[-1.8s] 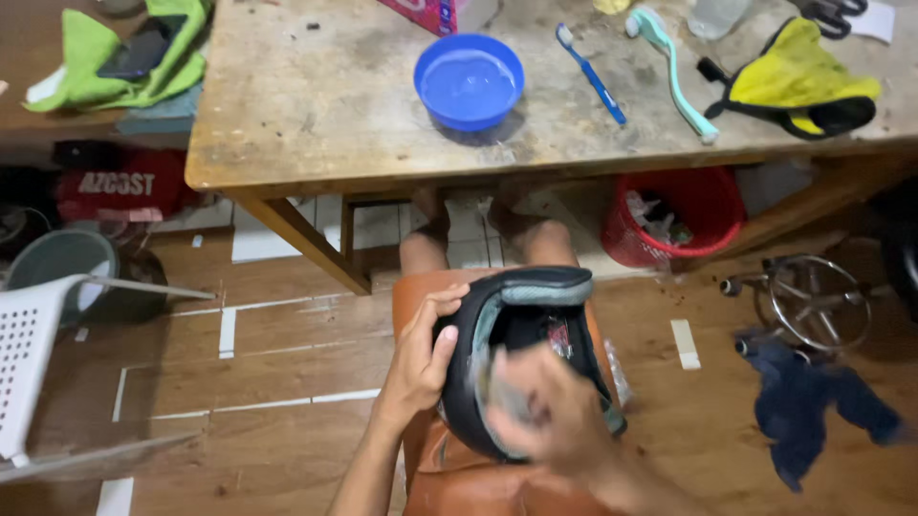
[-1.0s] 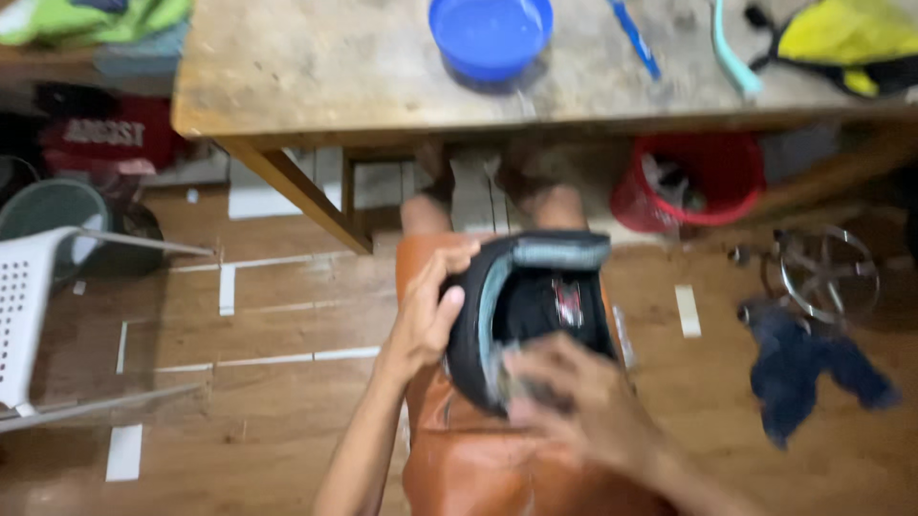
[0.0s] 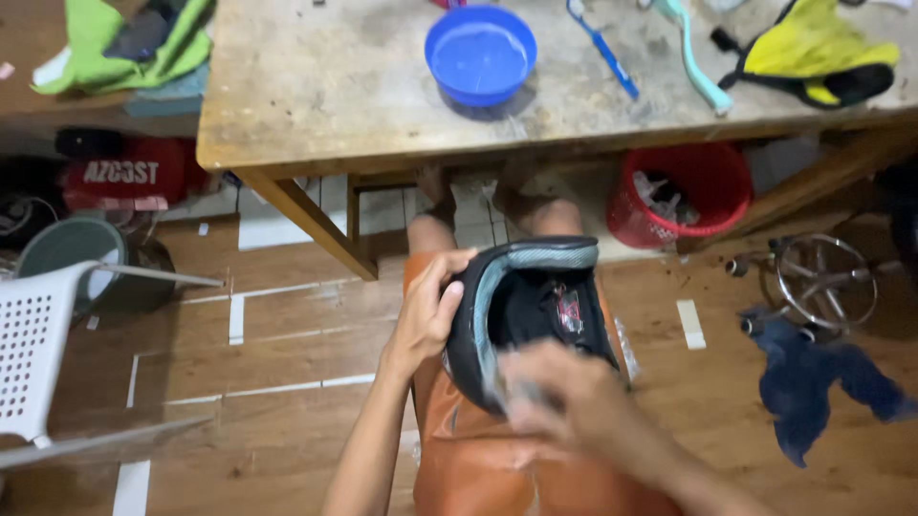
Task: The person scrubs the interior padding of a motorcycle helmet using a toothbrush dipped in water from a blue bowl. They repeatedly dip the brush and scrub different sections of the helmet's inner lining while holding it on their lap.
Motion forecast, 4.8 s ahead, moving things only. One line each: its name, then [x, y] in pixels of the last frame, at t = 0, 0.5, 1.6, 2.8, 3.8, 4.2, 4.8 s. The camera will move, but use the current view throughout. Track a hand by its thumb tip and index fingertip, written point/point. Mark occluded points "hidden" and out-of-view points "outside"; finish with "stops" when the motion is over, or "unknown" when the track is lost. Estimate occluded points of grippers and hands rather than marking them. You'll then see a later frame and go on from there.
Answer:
wooden scrub brush: [514, 381] [504, 352] [496, 317] outside [501, 33] [520, 282] [497, 317]
left hand: [460, 283]/[475, 260] [465, 284]/[475, 269] [461, 290]/[471, 274] [451, 280]/[468, 263] [451, 265]/[474, 255] [453, 269]/[478, 251] [457, 274]/[479, 260]
right hand: [508, 421]/[502, 369] [499, 374]/[495, 340] [508, 334]/[496, 318] [535, 9]/outside [511, 43]/[499, 20] [525, 294]/[539, 243] [498, 338]/[499, 313]

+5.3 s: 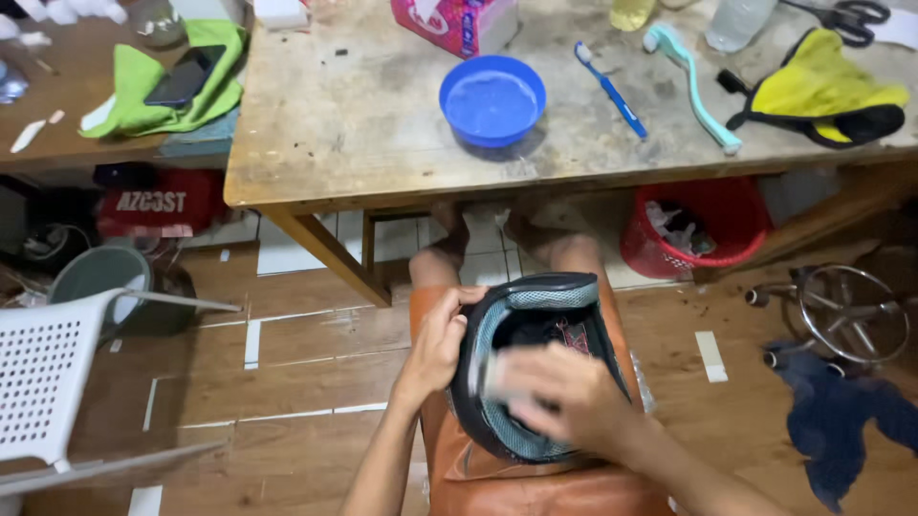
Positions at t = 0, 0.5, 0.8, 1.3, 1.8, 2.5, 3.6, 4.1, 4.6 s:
black motorcycle helmet: [538, 367] [530, 361] [544, 365] [524, 308] [533, 324] [534, 337] [532, 310] [538, 302] [528, 325]
wooden scrub brush: [501, 377] [536, 398] [599, 132] [551, 127] stops
black toothbrush: [736, 85] [736, 85] [736, 85] [736, 85] [736, 85] [736, 85] hidden [773, 20] [526, 98]
left hand: [464, 316]/[483, 299] [457, 307]/[477, 293] [468, 309]/[483, 294] [462, 312]/[476, 307] [461, 327]/[476, 315] [462, 327]/[477, 318] [466, 307]/[480, 293] [502, 294]/[487, 281] [520, 275]/[521, 257]
right hand: [512, 399]/[498, 382] [559, 392]/[536, 395] [600, 127]/[613, 100] [580, 195]/[575, 185] [542, 259]/[537, 261] [752, 93]/[756, 83] [723, 40]/[718, 37] [772, 34]/[784, 30] [533, 78]/[530, 95]

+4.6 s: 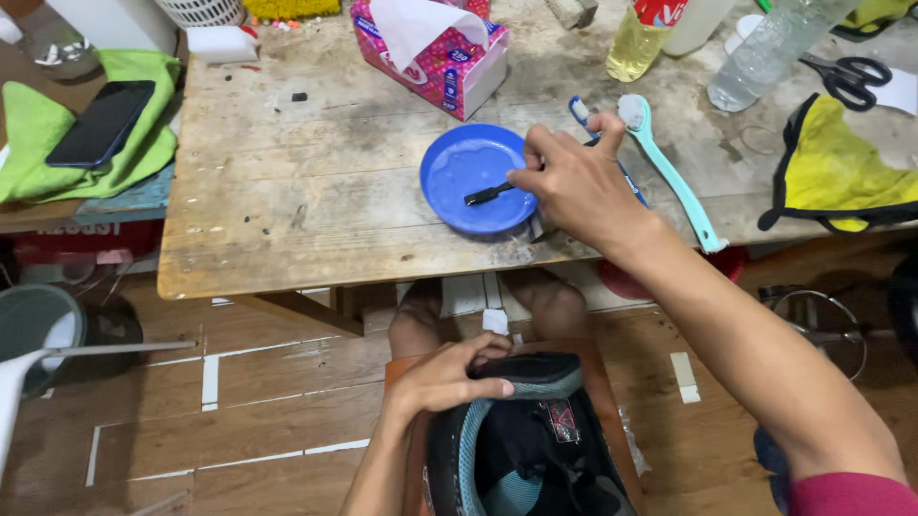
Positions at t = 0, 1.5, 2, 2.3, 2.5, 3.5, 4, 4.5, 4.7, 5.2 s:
black motorcycle helmet: [524, 444] outside outside outside outside outside outside outside outside outside
black toothbrush: [519, 182] hidden hidden hidden hidden hidden outside outside stops
left hand: [514, 389]/[511, 350] [497, 461]/[540, 424] [482, 458]/[523, 422] [489, 451]/[528, 426] [486, 452]/[520, 420] [536, 491]/[523, 470] outside/[494, 510] outside/[501, 502] outside/[482, 502] outside/[513, 501]
right hand: [528, 166]/[525, 183] outside outside outside/[528, 496] [514, 498]/[535, 466] outside outside outside outside outside

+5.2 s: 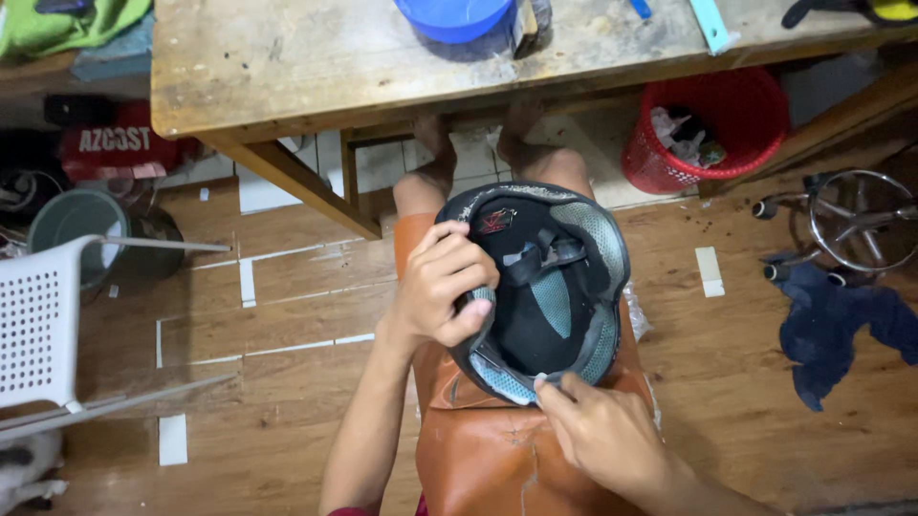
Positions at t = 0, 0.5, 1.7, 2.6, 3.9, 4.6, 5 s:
black toothbrush: [560, 421] [559, 414] [557, 413] hidden hidden [543, 395] [566, 409]
left hand: [485, 299]/[487, 291] [473, 279]/[480, 287] [480, 275]/[483, 285] [478, 285]/[479, 291] [488, 288]/[488, 291] [485, 284]/[481, 290] [476, 285]/[474, 288]
right hand: [550, 409]/[539, 386] [595, 440]/[576, 423] [595, 444]/[571, 419] [566, 419]/[546, 388] [544, 414]/[525, 383] [568, 429]/[535, 391] [607, 432]/[573, 409]

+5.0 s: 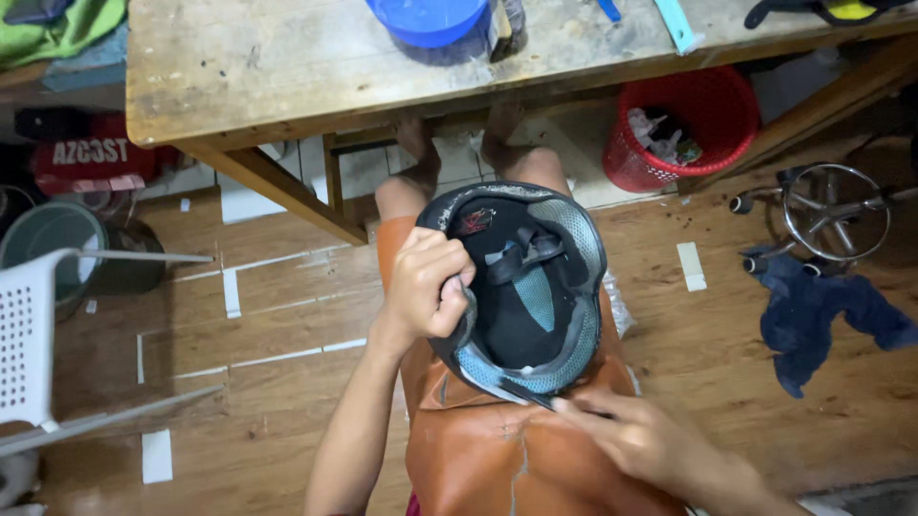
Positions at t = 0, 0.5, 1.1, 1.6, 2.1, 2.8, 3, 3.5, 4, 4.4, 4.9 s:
black toothbrush: [552, 404] [556, 395] [571, 387] [649, 364] [583, 381] [582, 367] [587, 359] [597, 375] [564, 375] [550, 373] [538, 369]
left hand: [458, 284]/[456, 287] [465, 284]/[466, 287] [467, 290]/[467, 293] [469, 289]/[470, 292] [481, 292]/[475, 301] [479, 297]/[476, 305] [473, 294]/[470, 302] [469, 303]/[472, 303] [478, 299]/[481, 300] [476, 307]/[478, 305] [475, 301]/[474, 309]
right hand: [593, 425]/[559, 404] [610, 414]/[566, 395] [613, 389]/[576, 383] [649, 367]/[671, 357] [581, 363]/[598, 358] [586, 363]/[604, 365] [591, 359]/[608, 355] [596, 381]/[620, 382] [558, 378]/[577, 380] [545, 378]/[566, 378] [535, 368]/[553, 361]

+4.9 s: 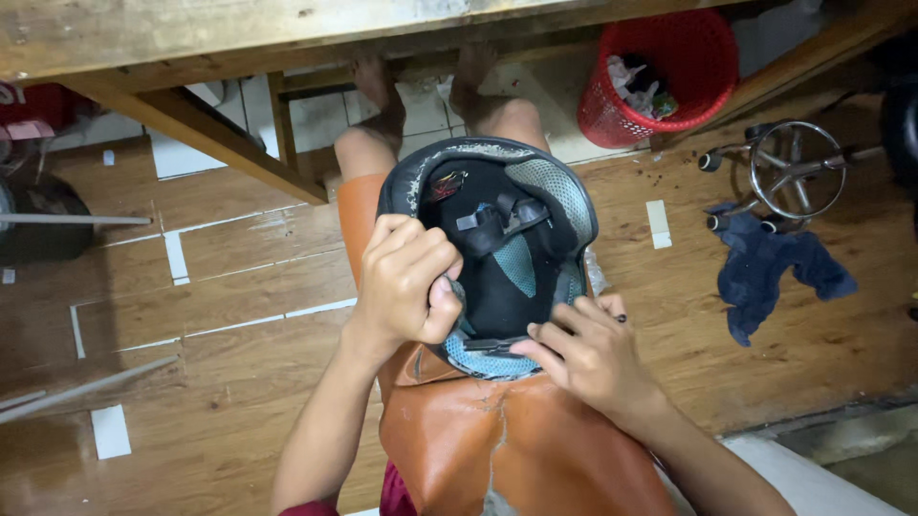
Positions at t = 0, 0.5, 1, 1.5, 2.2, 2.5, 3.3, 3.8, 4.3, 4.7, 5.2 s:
black toothbrush: [516, 343] [521, 346] [525, 341] [537, 342] [576, 335] [594, 320] [540, 349] [545, 339] [616, 299] [607, 318] [559, 350]
left hand: [450, 277]/[448, 284] [446, 270]/[442, 278] [435, 276]/[438, 276] [431, 285]/[433, 282] [449, 272]/[445, 280] [452, 275]/[448, 282] [466, 277]/[458, 285] [463, 283]/[455, 290] [446, 279]/[442, 287] [454, 277]/[449, 284] [454, 270]/[447, 278]
right hand: [513, 342]/[532, 334] [521, 351]/[537, 348] [518, 349]/[540, 349] [528, 351]/[545, 344] [572, 336]/[591, 334] [598, 307]/[608, 317] [534, 351]/[545, 350] [544, 336]/[555, 336] [620, 301]/[629, 303] [614, 319]/[621, 323] [561, 349]/[575, 351]

